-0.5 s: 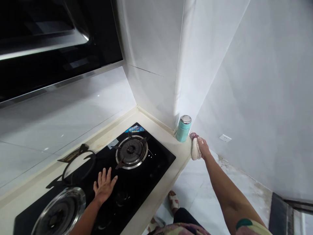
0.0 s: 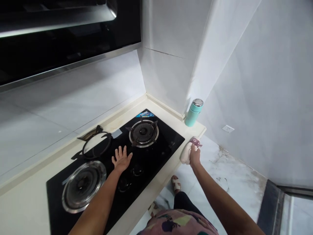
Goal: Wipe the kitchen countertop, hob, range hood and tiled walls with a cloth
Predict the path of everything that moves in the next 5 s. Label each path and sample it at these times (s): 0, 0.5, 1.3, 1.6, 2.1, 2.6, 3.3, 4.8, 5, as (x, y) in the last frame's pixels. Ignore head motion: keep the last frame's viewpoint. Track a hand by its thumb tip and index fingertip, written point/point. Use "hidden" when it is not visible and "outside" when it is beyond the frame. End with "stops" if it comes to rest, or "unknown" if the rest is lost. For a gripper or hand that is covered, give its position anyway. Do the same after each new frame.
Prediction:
pale pink cloth with purple pattern: (189, 150) (152, 213) (166, 170) (169, 166) outside (162, 182) (147, 197) outside outside
left hand: (131, 152)/(125, 147) (125, 170)/(126, 161) (176, 189)/(171, 170) (179, 181)/(176, 166) outside (170, 194)/(169, 184) (162, 207)/(147, 189) outside outside/(92, 233)
right hand: (193, 144)/(192, 145) (156, 201)/(154, 205) (176, 151)/(175, 144) (178, 152)/(177, 144) stops

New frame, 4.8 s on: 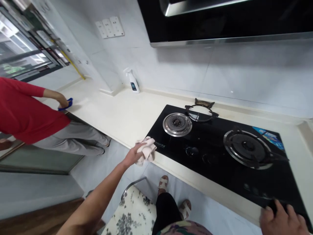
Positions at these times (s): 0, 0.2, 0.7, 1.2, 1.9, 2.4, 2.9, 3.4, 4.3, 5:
pale pink cloth with purple pattern: (146, 149) (157, 140) (189, 139) (202, 141) (197, 143) (206, 128) (224, 120) (218, 125) (173, 146) (240, 181)
left hand: (144, 149)/(147, 143) (160, 146)/(162, 140) (193, 139)/(195, 136) (207, 147)/(206, 147) (197, 155)/(205, 139) (213, 132)/(213, 125) (227, 115)/(226, 111) (222, 130)/(225, 122) (174, 155)/(176, 148) (247, 196)/(254, 178)
right hand: (267, 208)/(281, 196) (268, 207)/(279, 196) (268, 205)/(276, 198) (268, 204)/(276, 197) (268, 202)/(275, 196) (267, 203)/(272, 195) (264, 202)/(270, 194) (265, 202)/(270, 194) (267, 204)/(278, 195) (247, 193)/(246, 183)

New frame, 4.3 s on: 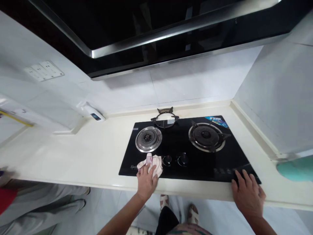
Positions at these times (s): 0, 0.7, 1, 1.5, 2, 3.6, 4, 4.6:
pale pink cloth with purple pattern: (151, 165) (210, 172) (197, 164) (245, 166) outside hidden (197, 197) (239, 143)
left hand: (154, 175)/(155, 166) (219, 182)/(218, 163) (173, 181)/(177, 175) (182, 183)/(183, 174) (181, 182)/(183, 174) (180, 180)/(184, 174) (178, 179)/(183, 174) (175, 178)/(182, 174)
right hand: (234, 181)/(237, 169) (217, 181)/(215, 171) (184, 177)/(188, 162) (242, 177)/(242, 169) outside unknown

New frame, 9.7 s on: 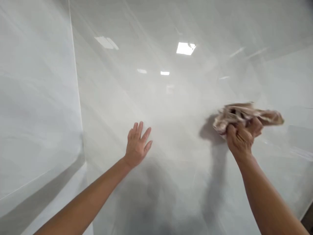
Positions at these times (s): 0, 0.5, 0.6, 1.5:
pale pink cloth with purple pattern: (242, 119) (171, 126) (185, 103) (168, 70)
left hand: (150, 141)/(151, 129) (149, 132)/(149, 121) stops
right hand: (232, 124)/(229, 122) (165, 134)/(160, 124) (182, 105)/(182, 92) (150, 87)/(159, 65)

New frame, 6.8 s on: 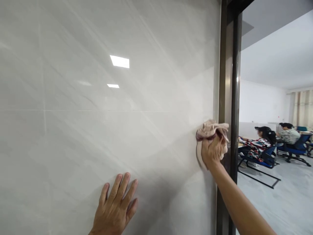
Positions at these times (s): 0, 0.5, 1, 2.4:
pale pink cloth with purple pattern: (211, 140) (203, 58) hidden (103, 217)
left hand: (138, 197)/(138, 182) (137, 197)/(138, 184) (136, 199)/(136, 185) (121, 219)/(113, 201)
right hand: (205, 139)/(215, 129) (197, 49)/(200, 50) unknown

